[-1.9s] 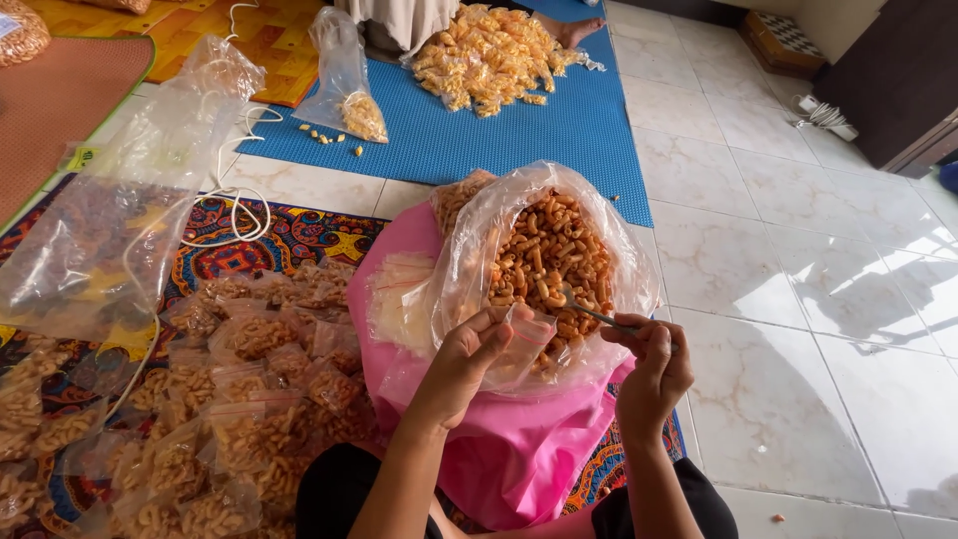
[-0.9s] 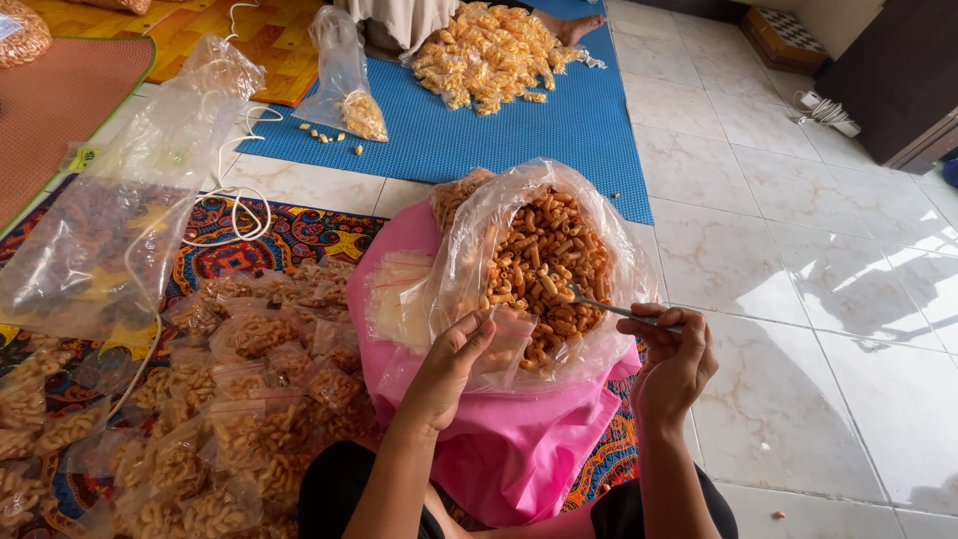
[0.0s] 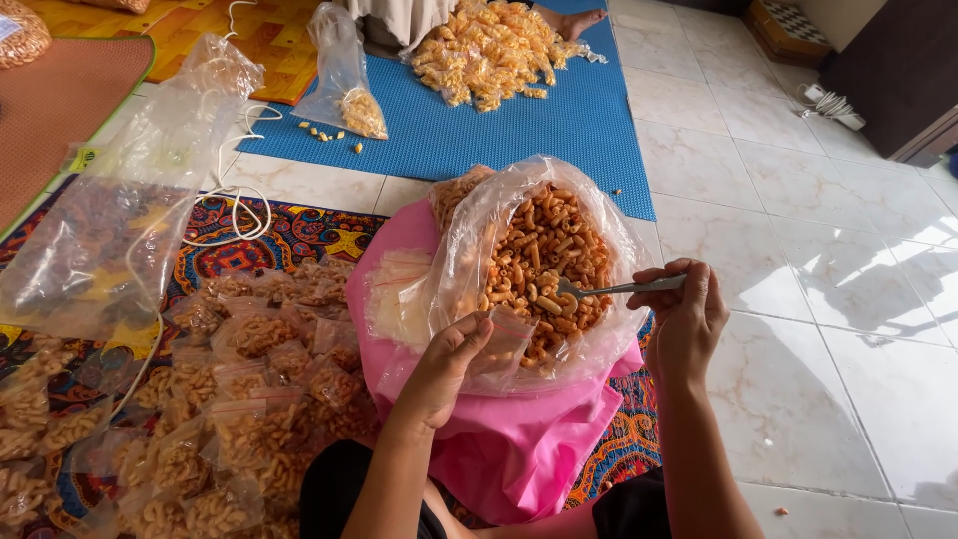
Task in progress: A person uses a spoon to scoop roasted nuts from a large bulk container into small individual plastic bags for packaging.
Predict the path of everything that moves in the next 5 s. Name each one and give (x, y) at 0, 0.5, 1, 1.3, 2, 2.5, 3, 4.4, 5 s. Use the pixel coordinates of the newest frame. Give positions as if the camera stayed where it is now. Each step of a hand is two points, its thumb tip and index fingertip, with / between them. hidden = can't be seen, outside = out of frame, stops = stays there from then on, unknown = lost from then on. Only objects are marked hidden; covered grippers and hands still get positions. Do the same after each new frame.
metal spoon: (611, 290) (587, 278) (553, 291) (606, 283) (580, 299) (590, 280) (582, 279) (576, 291) (599, 291)
small clear zip bag: (500, 344) (501, 353) (500, 347) (477, 343) (481, 343) (490, 351) stops
left hand: (490, 325)/(505, 326) (491, 322)/(513, 337) (487, 321)/(505, 327) (461, 313)/(486, 306) (470, 324)/(493, 308) (482, 328)/(504, 316) (468, 324)/(493, 306) (480, 321)/(500, 323) (476, 329)/(498, 322)
right hand: (705, 266)/(674, 268) (678, 231)/(641, 238) (622, 251)/(583, 258) (688, 257)/(644, 269) (652, 308)/(632, 313) (687, 255)/(653, 255) (682, 267)/(652, 262) (682, 259)/(639, 262) (706, 284)/(674, 280)

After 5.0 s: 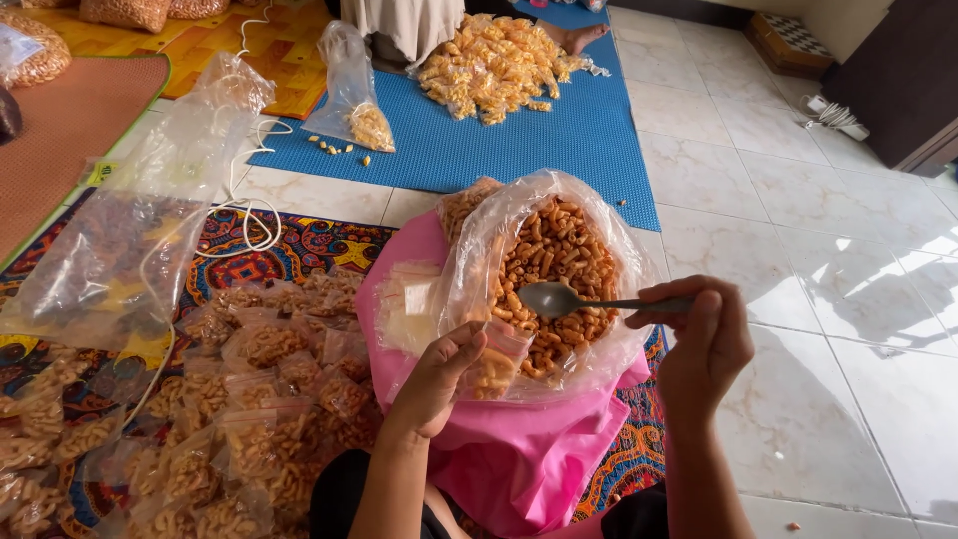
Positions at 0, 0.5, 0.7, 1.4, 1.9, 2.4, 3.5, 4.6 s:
metal spoon: (602, 304) (570, 310) (568, 305) (596, 298) (560, 315) (565, 324) (557, 312) (599, 292)
left hand: (481, 342)/(503, 335) (482, 334)/(499, 332) (480, 331)/(498, 331) (480, 335)/(498, 331) (493, 336)/(510, 336) (491, 349)/(507, 376) (464, 329)/(491, 328) (482, 325)/(501, 329)
right hand: (707, 296)/(675, 292) (643, 307)/(620, 315) (652, 309)/(626, 315) (701, 283)/(669, 287) (636, 283)/(600, 290) (648, 294)/(607, 298) (648, 289)/(621, 301) (708, 280)/(673, 280)

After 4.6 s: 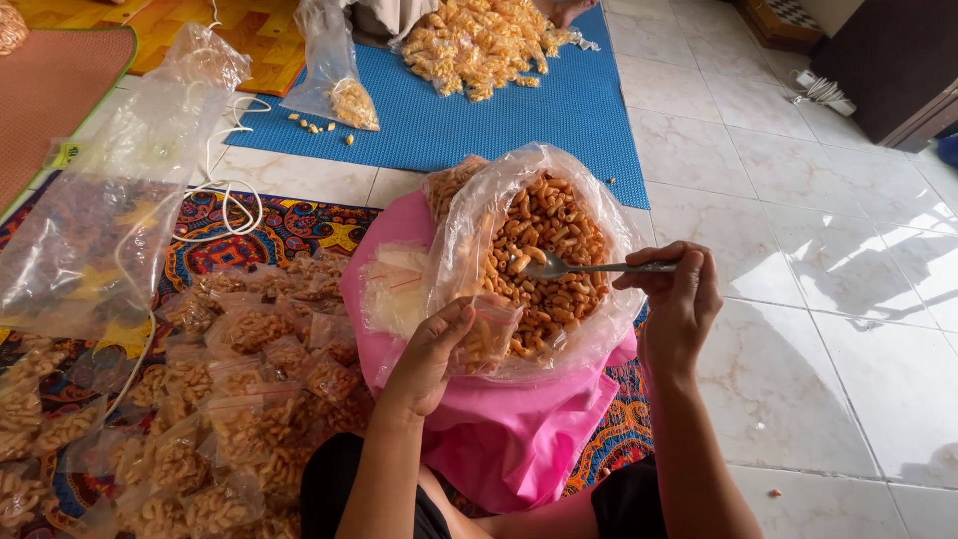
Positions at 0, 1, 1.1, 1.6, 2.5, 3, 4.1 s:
metal spoon: (593, 268) (552, 272) (550, 280) (538, 300) (581, 292) (587, 267) (577, 273)
left hand: (474, 302)/(494, 307) (471, 311)/(494, 318) (473, 309)/(492, 318) (495, 296)/(502, 330) (483, 349)/(454, 268) (477, 341)/(475, 291) (475, 307)/(492, 337)
right hand: (703, 253)/(667, 254) (634, 242)/(592, 247) (629, 244)/(589, 250) (612, 254)/(575, 266) (667, 255)/(635, 276) (678, 246)/(645, 261) (618, 262)/(598, 271)

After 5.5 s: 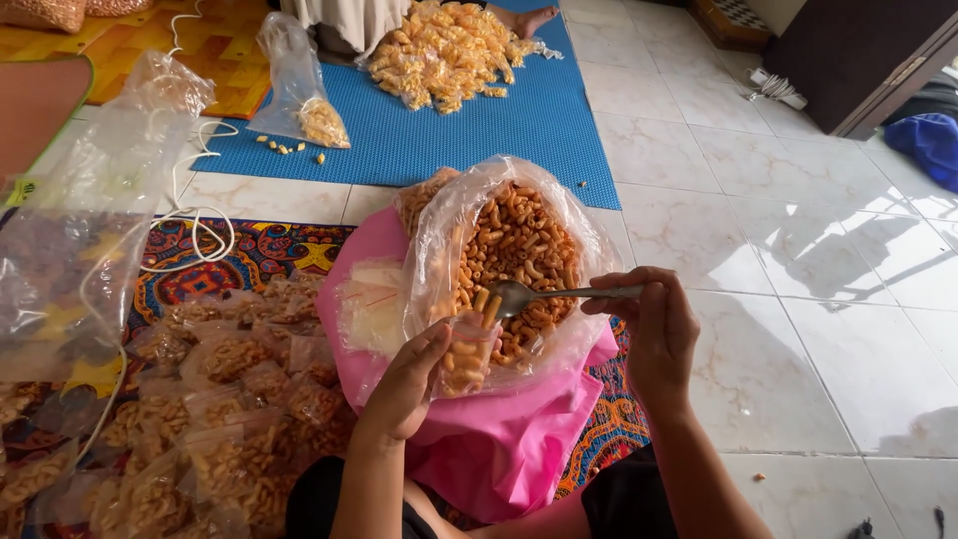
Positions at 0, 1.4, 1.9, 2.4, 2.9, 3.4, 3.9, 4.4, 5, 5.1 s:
metal spoon: (563, 293) (546, 286) (511, 273) (563, 278) (531, 300) (532, 302) (557, 396) stops
small clear zip bag: (465, 355) (453, 363) (450, 359) (465, 358) (467, 365) (466, 367) (480, 365) (482, 369) (484, 378) (483, 379)
left hand: (443, 336)/(468, 318) (435, 343)/(468, 322) (434, 344)/(463, 323) (441, 335)/(463, 339) (445, 339)/(481, 342) (454, 349)/(478, 330) (474, 352)/(484, 328) (478, 363)/(486, 334) (494, 379)/(497, 370) (495, 382)/(497, 372)
right hand: (651, 285)/(625, 280) (649, 255)/(621, 255) (540, 294)/(535, 288) (656, 263)/(627, 256) (607, 280)/(579, 274) (621, 275)/(593, 274) (506, 364)/(507, 338) (511, 362)/(509, 356) (510, 375)/(508, 374) (509, 379)/(508, 378)

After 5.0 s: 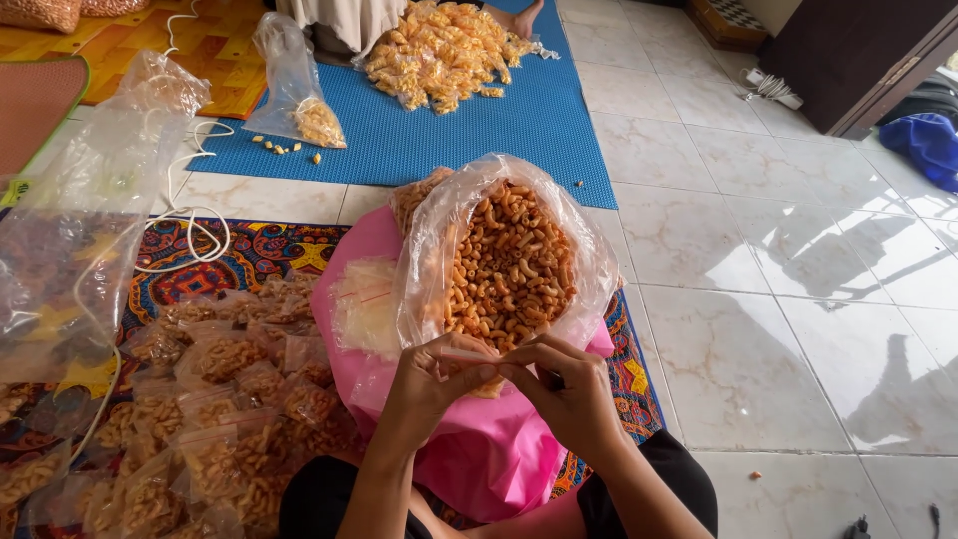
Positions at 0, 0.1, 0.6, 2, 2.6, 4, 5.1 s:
metal spoon: (555, 386) (556, 389) (571, 411) (554, 339) (576, 319) (574, 365) hidden
small clear zip bag: (482, 374) (481, 376) (480, 398) hidden hidden hidden hidden
small clear zip bag: hidden hidden hidden (360, 292) (350, 257) (524, 361) (507, 416)
left hand: (493, 376)/(496, 366) (494, 378)/(495, 369) (468, 399)/(464, 392) (364, 292)/(345, 302) (352, 277)/(347, 265) (560, 402)/(533, 323) (519, 386)/(544, 379)
right hand: (509, 372)/(507, 370) (507, 376)/(506, 374) (516, 397)/(517, 391) (606, 339)/(588, 334) (634, 326)/(603, 318) (541, 365)/(554, 359) (557, 407)/(537, 387)

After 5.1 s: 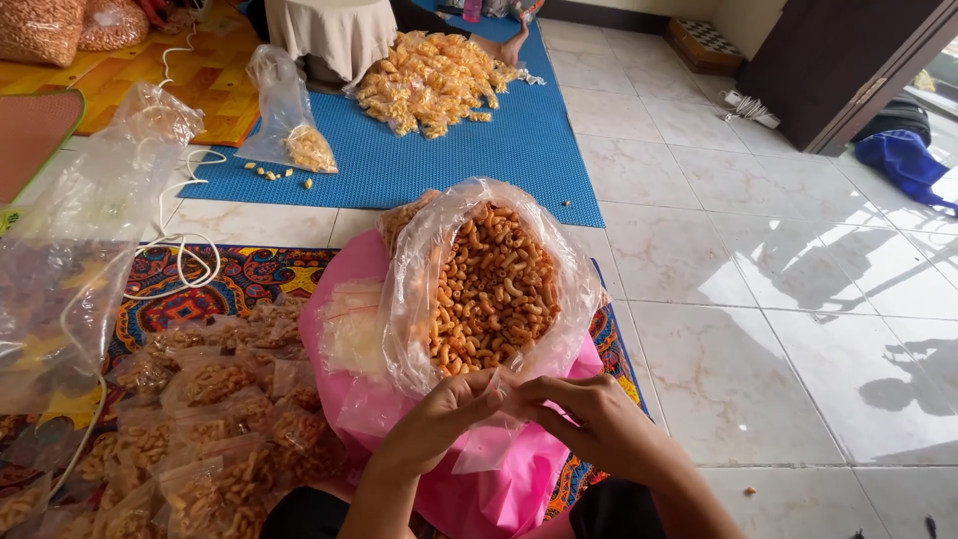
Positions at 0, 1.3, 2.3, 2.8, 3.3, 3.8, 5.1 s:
metal spoon: hidden (515, 292) (511, 314) (541, 288) (498, 313) (524, 296) (538, 284)
small clear zip bag: (488, 427) (393, 371) (416, 367) (445, 368) (449, 372) (439, 372) (447, 361)
left hand: (499, 397)/(526, 390) (362, 336)/(420, 324) (402, 344)/(447, 328) (430, 341)/(468, 338) (431, 333)/(471, 342) (418, 335)/(463, 344) (425, 322)/(468, 319)
right hand: (536, 416)/(517, 397) (559, 308)/(544, 302) (566, 313)/(550, 321) (632, 265)/(602, 268) (558, 282)/(524, 293) (636, 266)/(592, 273) (634, 254)/(598, 262)

